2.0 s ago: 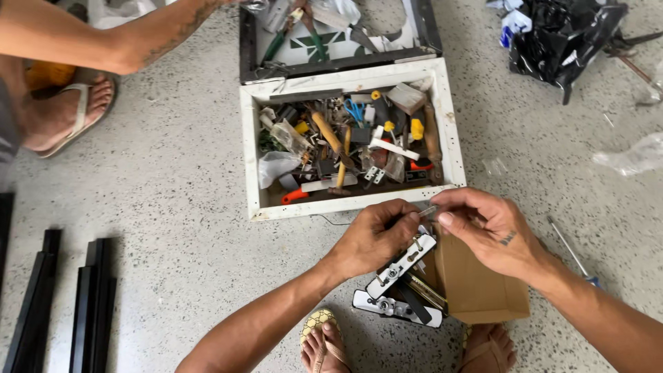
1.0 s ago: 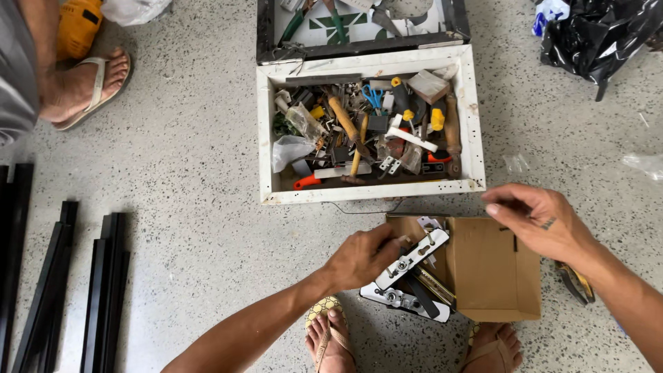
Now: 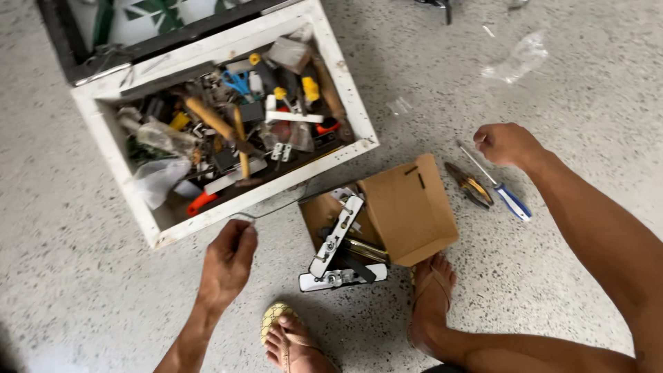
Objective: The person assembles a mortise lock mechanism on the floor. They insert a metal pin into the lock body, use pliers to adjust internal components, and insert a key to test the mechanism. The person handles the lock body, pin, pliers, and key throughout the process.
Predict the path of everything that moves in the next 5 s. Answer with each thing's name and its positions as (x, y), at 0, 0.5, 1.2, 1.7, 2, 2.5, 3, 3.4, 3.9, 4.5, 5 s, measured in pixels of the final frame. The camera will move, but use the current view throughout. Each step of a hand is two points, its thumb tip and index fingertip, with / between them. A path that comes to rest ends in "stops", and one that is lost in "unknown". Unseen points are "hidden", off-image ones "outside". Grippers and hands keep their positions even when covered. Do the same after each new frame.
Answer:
yellow and black pliers: (469, 185) (458, 183) (452, 163) (357, 217) (304, 248) (282, 265) (283, 269) (286, 268) (289, 267) (289, 271) (310, 262)
thin metal pin: hidden hidden hidden (259, 243) (269, 254) (290, 258) (290, 263) (290, 265) (286, 268) (294, 268) (293, 272)
lock cylinder with keys: hidden hidden hidden hidden (246, 273) hidden hidden hidden (270, 283) (272, 289) (273, 293)
left hand: (251, 231)/(256, 237) (263, 219)/(269, 221) (261, 220)/(268, 227) (256, 255)/(262, 251) (264, 264)/(271, 255) (280, 273)/(285, 265) (281, 276)/(285, 270) (284, 277)/(286, 271) (281, 284)/(285, 269) (284, 280)/(287, 278) (284, 289)/(292, 279)
right hand: (477, 146)/(473, 140) (457, 196)/(463, 173) (455, 168)/(464, 164) (385, 219)/(393, 206) (355, 240)/(359, 219) (345, 252)/(343, 230) (349, 254)/(342, 233) (350, 256)/(349, 234) (350, 255)/(346, 234) (352, 258)/(348, 238) (365, 241)/(351, 223)

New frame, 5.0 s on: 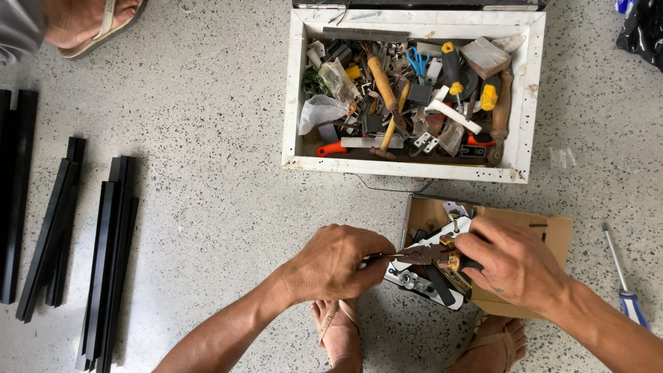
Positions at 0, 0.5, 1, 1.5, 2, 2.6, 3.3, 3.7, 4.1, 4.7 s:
yellow and black pliers: (441, 257) (445, 259) (444, 260) (446, 271) (444, 272) (451, 284) (456, 297) (453, 270) (461, 250) (511, 229)
thin metal pin: (394, 256) (394, 260) (401, 263) (408, 275) (407, 276) (413, 292) (417, 301) (404, 265) (386, 239) (367, 212)
left hand: (380, 265)/(388, 261) (388, 278)/(389, 270) (398, 272)/(387, 275) (401, 287)/(388, 293) (397, 283)/(387, 290) (404, 302)/(394, 307) (407, 313)/(392, 315) (399, 271)/(395, 284) (393, 262)/(394, 269) (365, 217)/(370, 223)
right hand: (459, 270)/(458, 245) (471, 274)/(453, 231) (465, 269)/(446, 231) (469, 280)/(447, 242) (469, 282)/(445, 241) (476, 291)/(453, 256) (479, 307)/(456, 269) (457, 285)/(448, 241) (462, 262)/(468, 239) (510, 248)/(522, 224)

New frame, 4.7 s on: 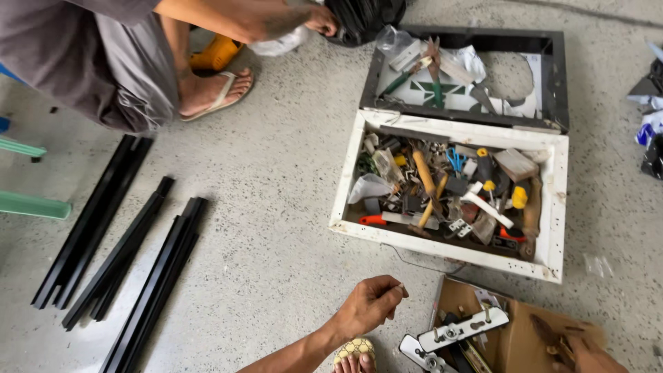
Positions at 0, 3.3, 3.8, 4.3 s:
yellow and black pliers: (553, 340) (504, 315) hidden hidden
right hand: (553, 363)/(566, 337) (513, 322)/(518, 314) (513, 319)/(521, 309) (515, 318)/(527, 311)

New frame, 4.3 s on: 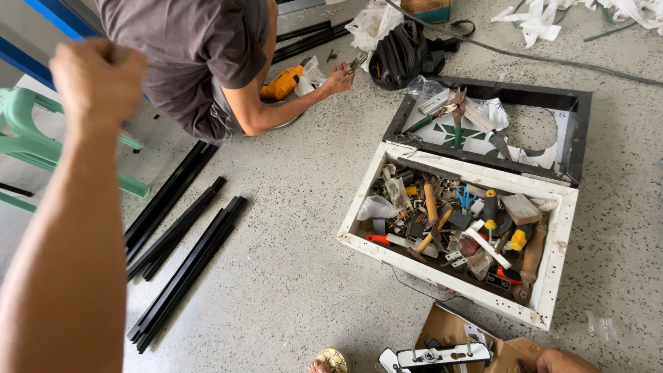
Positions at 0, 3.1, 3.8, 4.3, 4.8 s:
green-handled tin snips: hidden hidden hidden (284, 244) (342, 279)
thin metal pin: hidden (27, 84) (195, 213) (254, 259) hidden
lock cylinder with keys: hidden (139, 137) (48, 129) (283, 279) (324, 273)
left hand: (129, 62)/(130, 70) (26, 50)/(53, 58) outside (271, 244)/(271, 249) (338, 267)/(335, 270)
right hand: outside (415, 256)/(416, 228) (183, 74)/(159, 74) (333, 248)/(325, 243) (531, 225)/(404, 198)

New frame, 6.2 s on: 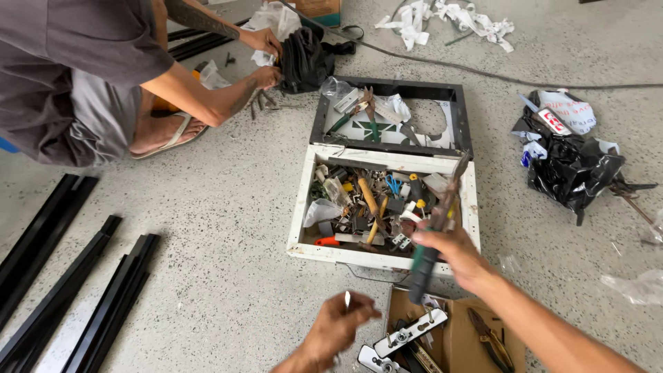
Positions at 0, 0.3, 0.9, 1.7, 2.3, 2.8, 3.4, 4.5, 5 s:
green-handled tin snips: (437, 230) (441, 282) (430, 272) (487, 260) (514, 282) (465, 288) (445, 290) (458, 296) (452, 305)
thin metal pin: (347, 299) hidden hidden hidden (324, 154) (389, 228) (399, 248) (404, 250) (409, 260)
lock cylinder with keys: hidden hidden hidden (375, 281) (329, 179) (370, 258) hidden hidden hidden
left hand: (374, 305)/(375, 300) (428, 281)/(407, 260) (447, 266)/(425, 248) (387, 240)/(390, 238) (328, 155)/(339, 159) (383, 239)/(391, 232) (396, 256)/(402, 254) (400, 258)/(407, 250) (406, 269)/(409, 261)
right hand: (417, 239)/(418, 225) (428, 317)/(423, 278) (438, 335)/(432, 272) (473, 303)/(475, 274) (506, 319)/(512, 296) (469, 331)/(488, 293) (453, 336)/(471, 304) (464, 352)/(473, 304) (464, 357)/(472, 298)

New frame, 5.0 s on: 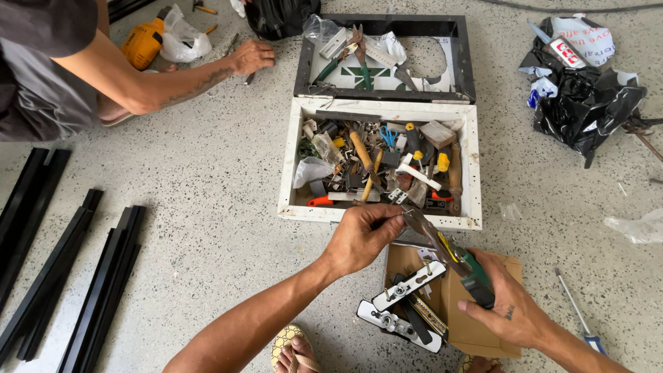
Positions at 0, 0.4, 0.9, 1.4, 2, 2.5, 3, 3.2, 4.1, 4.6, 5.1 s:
green-handled tin snips: (450, 255) (446, 259) (444, 260) (446, 263) (473, 362) (469, 318) (463, 319) (460, 320) (450, 322) (471, 313) (470, 312)
thin metal pin: (405, 213) (405, 218) (405, 219) (408, 222) (465, 311) (477, 272) (471, 271) (476, 271) (468, 271) (478, 270) (488, 269)
left hand: (401, 223)/(405, 215) (400, 228)/(402, 220) (401, 231)/(404, 224) (405, 232)/(408, 229) (460, 314)/(459, 313) (470, 274)/(471, 269) (466, 272)/(466, 269) (469, 270)/(469, 268) (461, 270)/(463, 268) (477, 272)/(480, 266) (477, 271)/(482, 268)
right hand: (461, 303)/(470, 247) (459, 308)/(470, 250) (467, 315)/(466, 254) (463, 320)/(469, 256) outside/(480, 364) (459, 356)/(476, 323) (455, 360)/(474, 327) (458, 368)/(472, 329) (446, 362)/(465, 334) (452, 336)/(463, 324) (451, 342)/(466, 321)

